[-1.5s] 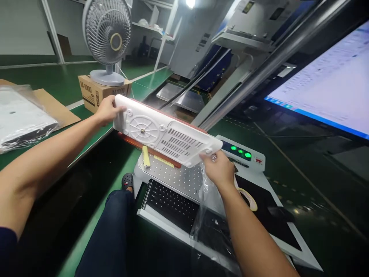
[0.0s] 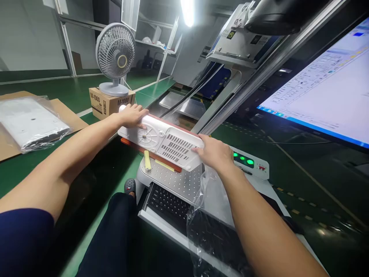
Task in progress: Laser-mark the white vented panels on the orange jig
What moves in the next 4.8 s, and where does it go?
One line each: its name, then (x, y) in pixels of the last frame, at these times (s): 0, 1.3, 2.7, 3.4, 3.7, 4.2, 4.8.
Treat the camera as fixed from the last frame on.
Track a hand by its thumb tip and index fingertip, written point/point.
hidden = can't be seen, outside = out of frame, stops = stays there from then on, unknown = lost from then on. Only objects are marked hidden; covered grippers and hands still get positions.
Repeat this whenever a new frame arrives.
clear plastic bag: (212, 227) (213, 237) outside outside outside outside outside
left hand: (147, 127)/(147, 113) (146, 128)/(146, 112) (101, 145)/(97, 140) (101, 147)/(97, 140) (100, 147)/(97, 140) (98, 145)/(95, 134) (97, 144)/(94, 139)
right hand: (192, 147)/(198, 137) (195, 147)/(199, 137) (219, 232)/(214, 230) (220, 233)/(217, 239) stops

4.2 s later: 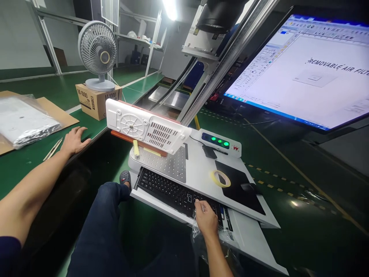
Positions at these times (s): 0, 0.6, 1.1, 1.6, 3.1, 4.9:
clear plastic bag: (216, 251) (215, 251) (215, 251) (216, 250) (201, 239) (178, 201)
left hand: (90, 138)/(86, 129) (89, 138)/(86, 134) (90, 138)/(87, 134) (90, 138)/(87, 135) (89, 138)/(85, 138) (121, 117)/(119, 116)
right hand: (197, 200)/(197, 207) (196, 200)/(196, 206) (197, 200)/(196, 206) (196, 200)/(196, 206) (199, 200)/(198, 208) (177, 140)/(180, 148)

